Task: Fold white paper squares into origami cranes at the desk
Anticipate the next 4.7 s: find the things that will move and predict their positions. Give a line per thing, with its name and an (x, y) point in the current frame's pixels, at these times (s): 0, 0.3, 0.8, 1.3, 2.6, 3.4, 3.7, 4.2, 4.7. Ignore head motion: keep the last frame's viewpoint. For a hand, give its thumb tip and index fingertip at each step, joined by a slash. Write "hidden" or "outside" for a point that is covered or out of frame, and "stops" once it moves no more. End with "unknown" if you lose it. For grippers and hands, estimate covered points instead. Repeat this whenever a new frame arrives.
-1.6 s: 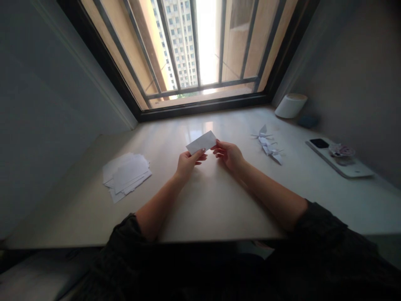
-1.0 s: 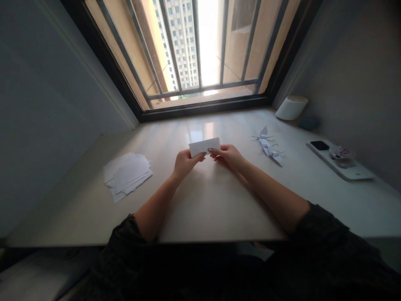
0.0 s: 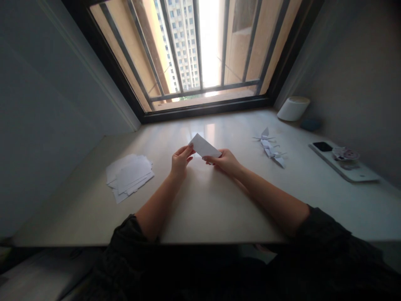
left hand: (194, 144)/(193, 148) (191, 144)/(192, 150) (191, 144)/(190, 150) (190, 144)/(190, 152) (205, 152)/(206, 152) (194, 149)/(197, 149) (191, 146)/(194, 148) (194, 147)/(197, 150) (195, 147)/(200, 154)
right hand: (204, 158)/(207, 162) (203, 160)/(207, 163) (203, 161)/(205, 164) (203, 162)/(205, 163) (207, 153)/(208, 154) (217, 143)/(219, 145) (216, 149)/(210, 147) (211, 151)/(212, 151) (217, 143)/(221, 149)

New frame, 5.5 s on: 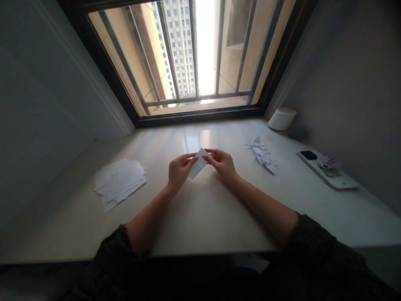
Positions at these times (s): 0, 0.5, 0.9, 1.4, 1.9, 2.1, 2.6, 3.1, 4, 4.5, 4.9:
white paper square: (199, 163) (199, 163) (199, 163) (201, 163) (200, 162) (200, 162) (202, 157) stops
left hand: (198, 159)/(198, 154) (197, 159)/(197, 155) (197, 159)/(197, 155) (199, 160)/(198, 154) (196, 159)/(197, 154) (196, 159)/(197, 154) (196, 159)/(196, 152) (192, 155)/(191, 150) (194, 156)/(194, 150) (202, 162)/(199, 161) (202, 165)/(202, 167)
right hand: (204, 156)/(204, 151) (206, 156)/(207, 149) (206, 156)/(206, 150) (207, 154)/(207, 149) (206, 155)/(206, 149) (206, 155)/(206, 148) (198, 161)/(199, 164) (198, 162)/(199, 166) (200, 161)/(200, 167) (203, 158)/(204, 163) (203, 159)/(206, 163)

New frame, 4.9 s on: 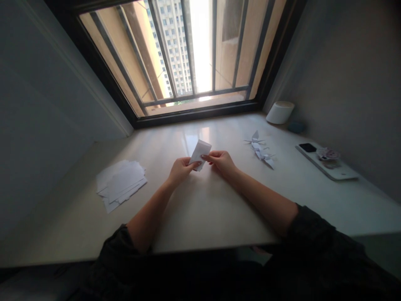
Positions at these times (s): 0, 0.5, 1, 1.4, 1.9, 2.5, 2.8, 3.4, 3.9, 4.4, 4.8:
left hand: (202, 163)/(202, 164) (199, 165)/(198, 168) (200, 165)/(198, 168) (199, 164)/(198, 168) (198, 163)/(194, 167) (198, 157)/(198, 160) (195, 154)/(195, 159) (189, 150)/(188, 150) (175, 145)/(176, 146) (193, 153)/(192, 158) (186, 149)/(184, 157)
right hand: (202, 156)/(205, 160) (206, 151)/(207, 159) (206, 152)/(208, 154) (211, 147)/(212, 154) (203, 155)/(204, 159) (202, 157)/(206, 160) (200, 160)/(207, 161) (199, 161)/(206, 163) (200, 162)/(207, 163) (199, 162)/(203, 162) (199, 164)/(203, 163)

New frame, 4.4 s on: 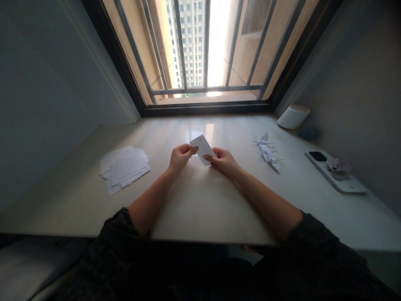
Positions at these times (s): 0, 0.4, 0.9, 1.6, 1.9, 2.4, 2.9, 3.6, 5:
left hand: (199, 147)/(197, 152) (192, 143)/(189, 150) (188, 141)/(188, 150) (187, 141)/(189, 150) (186, 141)/(189, 152) (187, 141)/(186, 151) (198, 147)/(199, 150) (194, 147)/(194, 152) (209, 157)/(204, 150)
right hand: (204, 157)/(207, 157) (204, 159)/(207, 159) (201, 161)/(204, 160) (202, 160)/(204, 160) (202, 160)/(204, 160) (203, 160)/(204, 160) (213, 145)/(210, 151) (207, 153)/(206, 156) (208, 153)/(209, 155)

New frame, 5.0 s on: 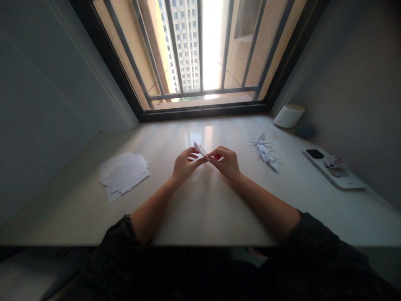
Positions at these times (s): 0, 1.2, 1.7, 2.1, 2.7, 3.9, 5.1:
left hand: (207, 159)/(202, 153) (192, 152)/(196, 147) (191, 147)/(187, 139) (198, 152)/(197, 154) (194, 148)/(193, 149) (200, 152)/(204, 151) (200, 154)/(200, 152)
right hand: (206, 156)/(208, 157) (221, 141)/(214, 144) (214, 148)/(213, 142) (215, 147)/(214, 142) (213, 147)/(212, 145) (205, 159)/(208, 144) (205, 156)/(207, 144)

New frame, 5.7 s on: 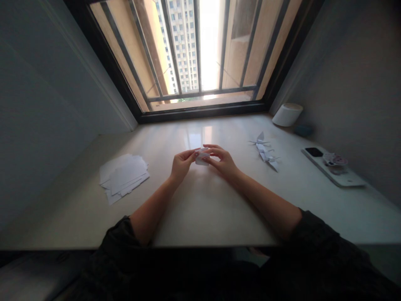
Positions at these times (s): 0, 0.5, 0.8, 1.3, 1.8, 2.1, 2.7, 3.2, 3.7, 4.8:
left hand: (199, 153)/(200, 149) (199, 152)/(200, 152) (202, 155)/(204, 157) (203, 156)/(204, 157) (205, 158)/(205, 159) (205, 158)/(205, 161) (204, 156)/(205, 158) (204, 157)/(205, 160) (202, 155)/(202, 157) (202, 156)/(200, 160)
right hand: (203, 158)/(202, 155) (206, 156)/(210, 150) (207, 153)/(207, 148) (207, 153)/(205, 148) (207, 154)/(205, 148) (207, 154)/(205, 148) (206, 153)/(209, 159) (207, 154)/(212, 161) (207, 154)/(208, 159) (208, 151)/(210, 156)

